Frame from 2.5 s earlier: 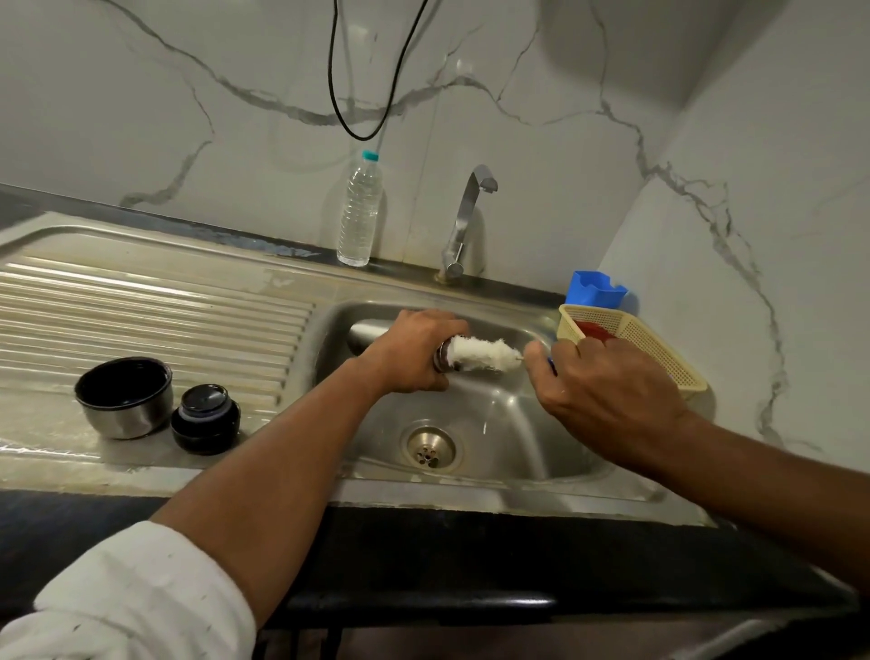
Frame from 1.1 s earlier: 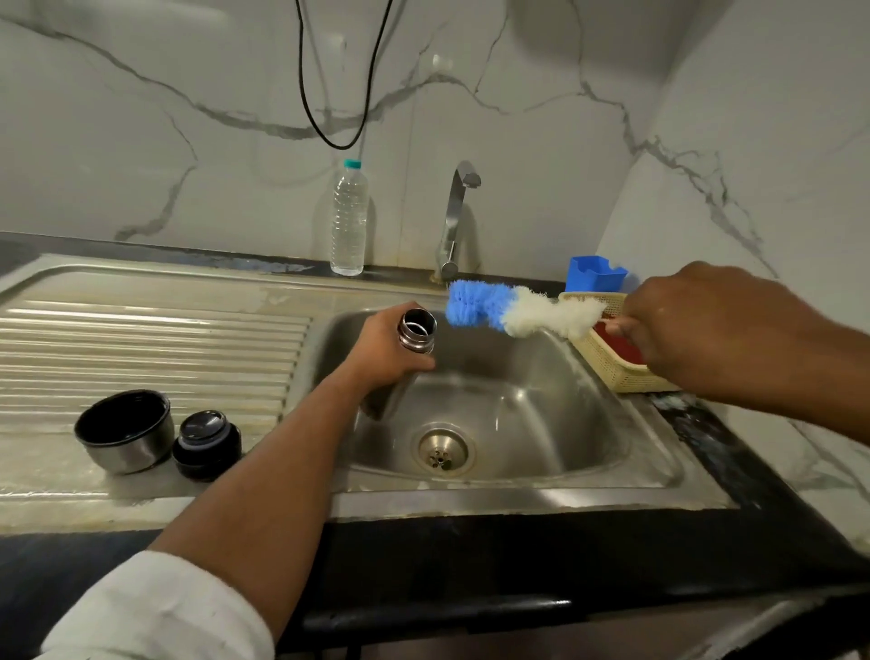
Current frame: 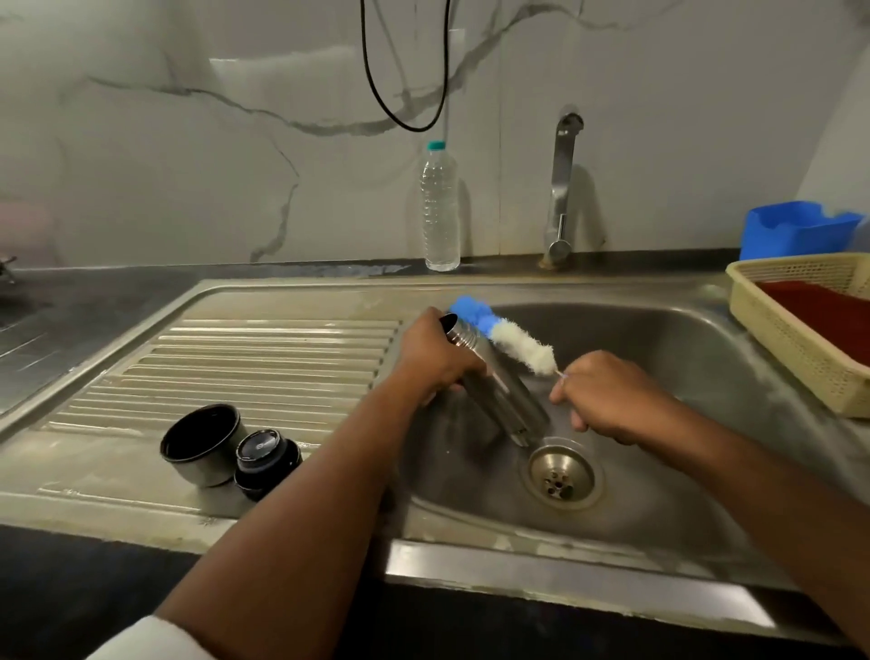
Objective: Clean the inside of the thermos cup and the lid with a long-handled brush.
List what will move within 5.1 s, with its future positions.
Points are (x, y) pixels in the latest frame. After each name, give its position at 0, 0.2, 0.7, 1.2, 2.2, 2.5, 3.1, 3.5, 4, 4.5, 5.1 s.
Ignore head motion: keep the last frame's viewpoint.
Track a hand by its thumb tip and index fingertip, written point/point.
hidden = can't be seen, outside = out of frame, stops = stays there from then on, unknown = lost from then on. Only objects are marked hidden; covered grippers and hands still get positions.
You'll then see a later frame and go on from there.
blue and white bottle brush: (522, 347) (501, 329) (519, 355) (586, 396) (542, 368) (593, 395) (539, 367) (536, 366) (574, 385) (602, 396) (544, 370)
left hand: (490, 372)/(455, 327) (495, 371)/(462, 328) (486, 370)/(458, 339) (497, 368)/(464, 335) (495, 372)/(476, 351) (478, 380)/(475, 356) (489, 363)/(468, 341) (488, 357)/(462, 338) (483, 380)/(470, 354) (494, 357)/(469, 348) (492, 348)/(466, 343)
right hand: (569, 392)/(560, 410) (551, 373)/(535, 391) (580, 403)/(578, 427) (627, 436)/(611, 431) (592, 410)/(593, 430) (635, 425)/(628, 422) (593, 408)/(594, 433) (589, 408)/(593, 427) (626, 422)/(611, 431) (651, 433)/(640, 430) (602, 417)/(600, 432)

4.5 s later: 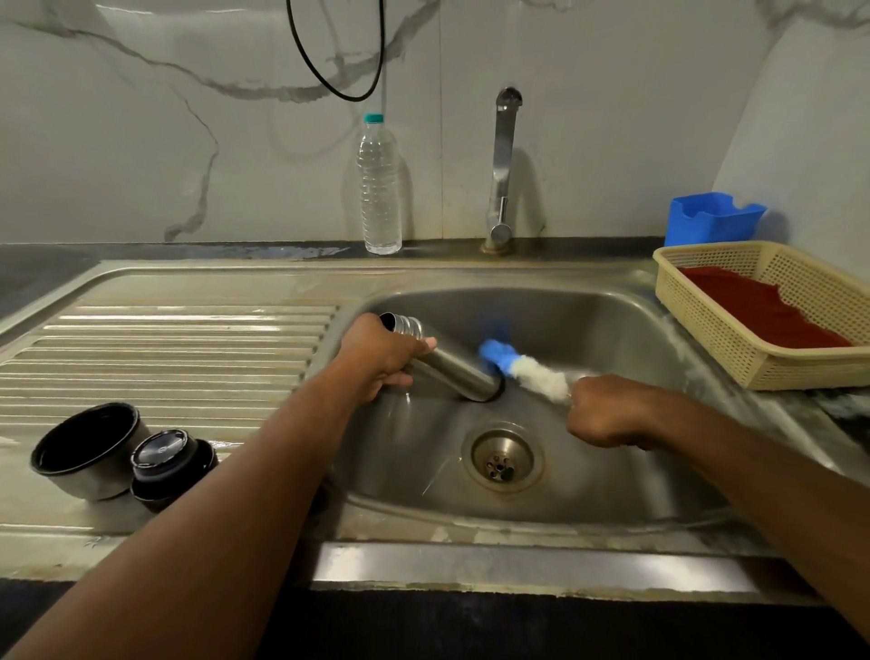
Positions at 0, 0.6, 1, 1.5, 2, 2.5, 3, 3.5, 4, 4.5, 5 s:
blue and white bottle brush: (540, 378) (484, 355) (497, 360) (477, 347) (484, 351) (514, 368) (528, 373) (535, 375) (507, 360) (480, 351) (477, 351)
left hand: (435, 342)/(410, 333) (432, 333)/(407, 328) (422, 360)/(414, 341) (431, 331)/(405, 324) (411, 363)/(412, 343) (428, 348)/(395, 323) (422, 352)/(404, 333) (424, 344)/(402, 322) (427, 334)/(401, 324) (420, 320)/(399, 328) (425, 359)/(406, 342)
right hand: (585, 412)/(574, 410) (539, 399)/(537, 414) (549, 404)/(548, 416) (528, 392)/(531, 409) (537, 396)/(531, 412) (567, 407)/(558, 417) (570, 402)/(576, 413) (575, 406)/(573, 414) (548, 394)/(553, 411) (528, 391)/(535, 411) (523, 391)/(529, 413)

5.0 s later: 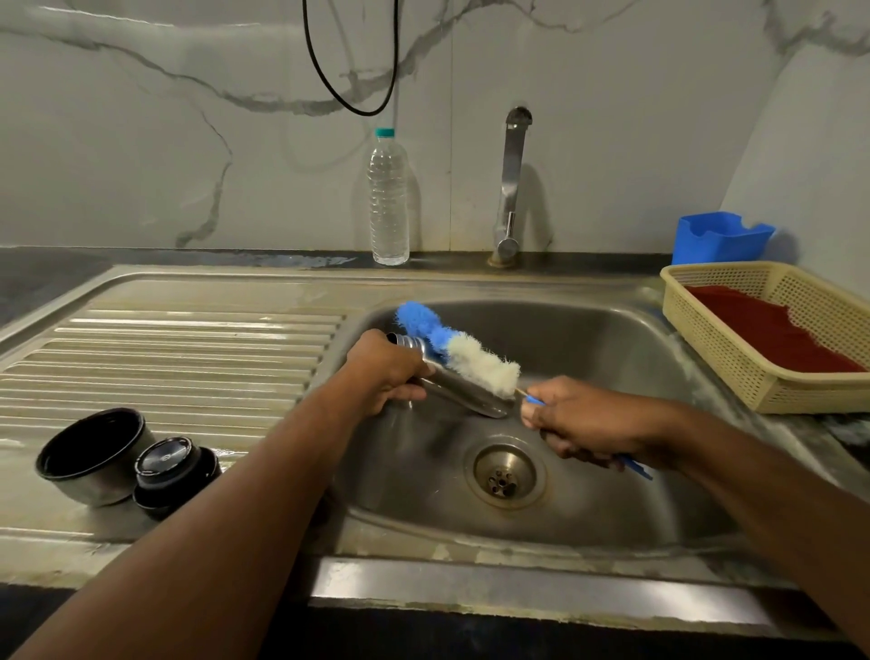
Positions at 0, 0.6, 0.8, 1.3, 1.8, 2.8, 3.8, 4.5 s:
stainless steel thermos flask: (454, 385) (456, 380) (450, 381) (449, 379) (447, 371) (426, 372) (422, 398) (419, 403)
blue and white bottle brush: (483, 365) (538, 391) (490, 369) (489, 367) (538, 383) (491, 376) (484, 304) (486, 306)
left hand: (430, 370)/(411, 353) (438, 350)/(412, 350) (435, 346)/(412, 341) (423, 372)/(415, 353) (431, 344)/(405, 346) (445, 345)/(402, 330) (470, 363)/(437, 325) (469, 378)/(443, 332)
right hand: (528, 407)/(533, 429) (583, 429)/(576, 431) (539, 412)/(542, 430) (533, 410)/(540, 428) (570, 419)/(563, 428) (518, 414)/(532, 436) (529, 343)/(562, 382) (528, 345)/(558, 385)

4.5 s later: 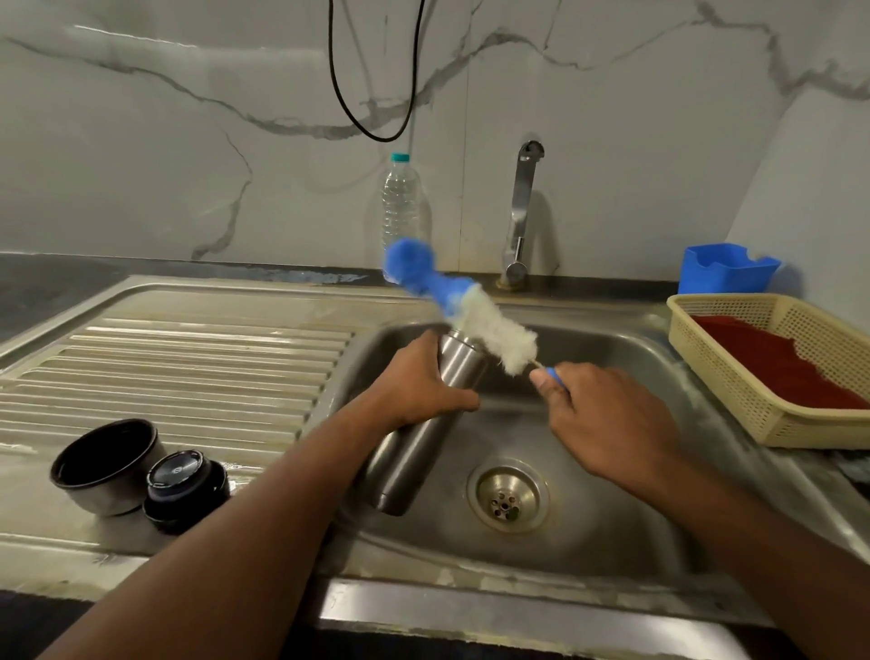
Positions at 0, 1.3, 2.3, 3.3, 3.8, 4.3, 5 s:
stainless steel thermos flask: (424, 422) (442, 413) (442, 407) (436, 404) (443, 399) (434, 405) (443, 398)
blue and white bottle brush: (495, 329) (494, 336) (481, 350) (487, 335) (501, 331) (492, 335) (501, 331)

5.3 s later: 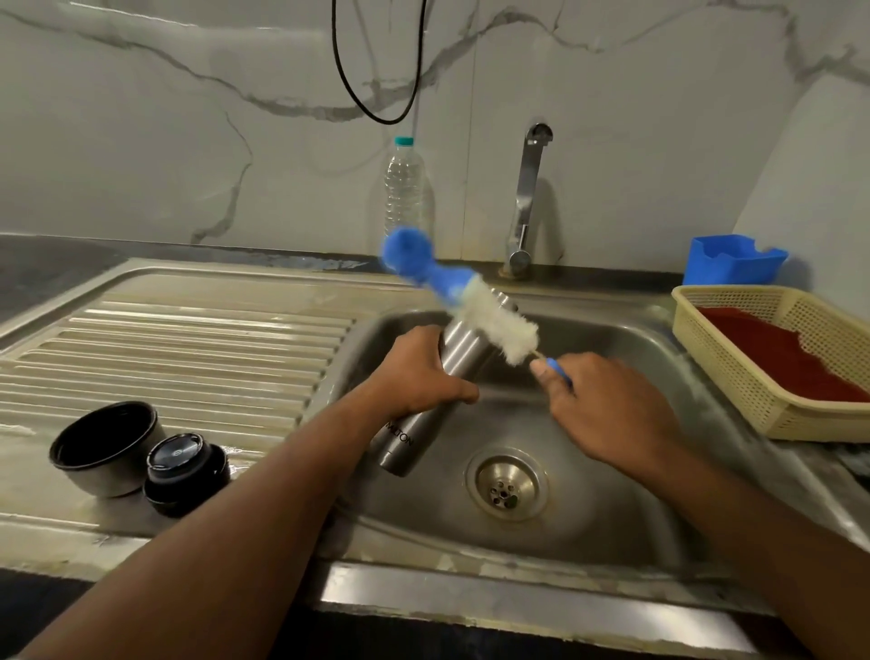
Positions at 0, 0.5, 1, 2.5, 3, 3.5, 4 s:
blue and white bottle brush: (498, 321) (502, 318) (506, 318) (520, 309) (526, 309) (523, 305) (537, 316)
right hand: (540, 359)/(569, 399) (542, 357)/(571, 401) (545, 357)/(578, 402) (548, 352)/(572, 396) (555, 350)/(581, 393) (554, 347)/(578, 389) (562, 354)/(587, 399)

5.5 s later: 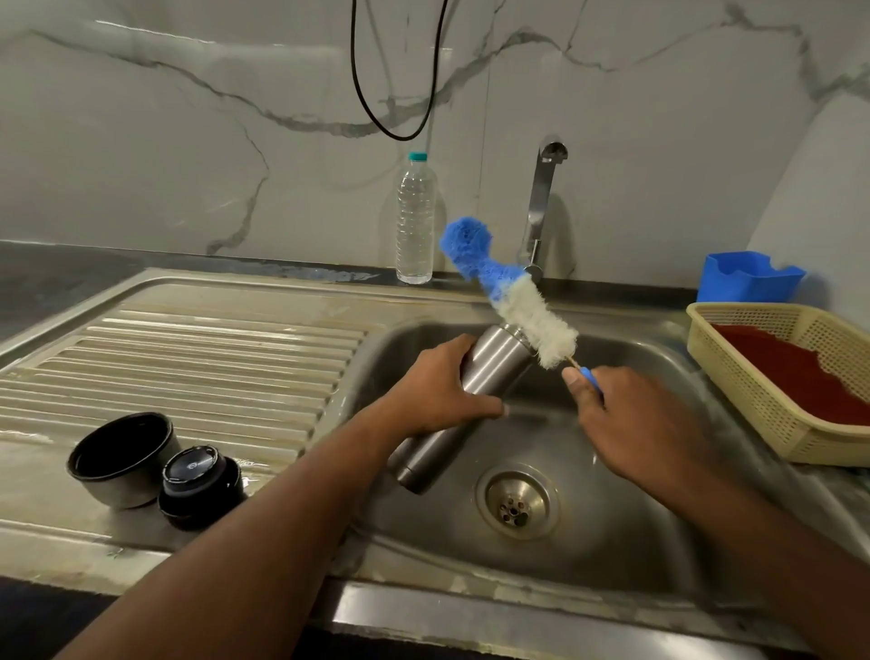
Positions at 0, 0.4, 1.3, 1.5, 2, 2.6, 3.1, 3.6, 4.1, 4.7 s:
stainless steel thermos flask: (465, 403) (456, 373) (409, 354) (439, 349) (459, 352) (446, 352) (444, 345) (447, 352) (438, 388) (430, 401)
blue and white bottle brush: (537, 321) (529, 311) (500, 349) (506, 337) (490, 359) (504, 338) (521, 327) (557, 295) (539, 319) (537, 318)
left hand: (503, 404)/(481, 348) (458, 318)/(472, 341) (409, 306)/(427, 317) (437, 295)/(459, 317) (446, 330)/(460, 348) (421, 325)/(442, 339) (436, 319)/(452, 341) (444, 332)/(454, 347) (470, 389)/(431, 345) (447, 393)/(419, 348)
right hand: (567, 366)/(589, 411) (556, 367)/(577, 413) (561, 373)/(576, 399) (560, 372)/(562, 390) (547, 384)/(568, 413) (556, 377)/(579, 413) (572, 370)/(587, 407) (598, 341)/(614, 390) (583, 357)/(614, 400) (578, 355)/(603, 400)

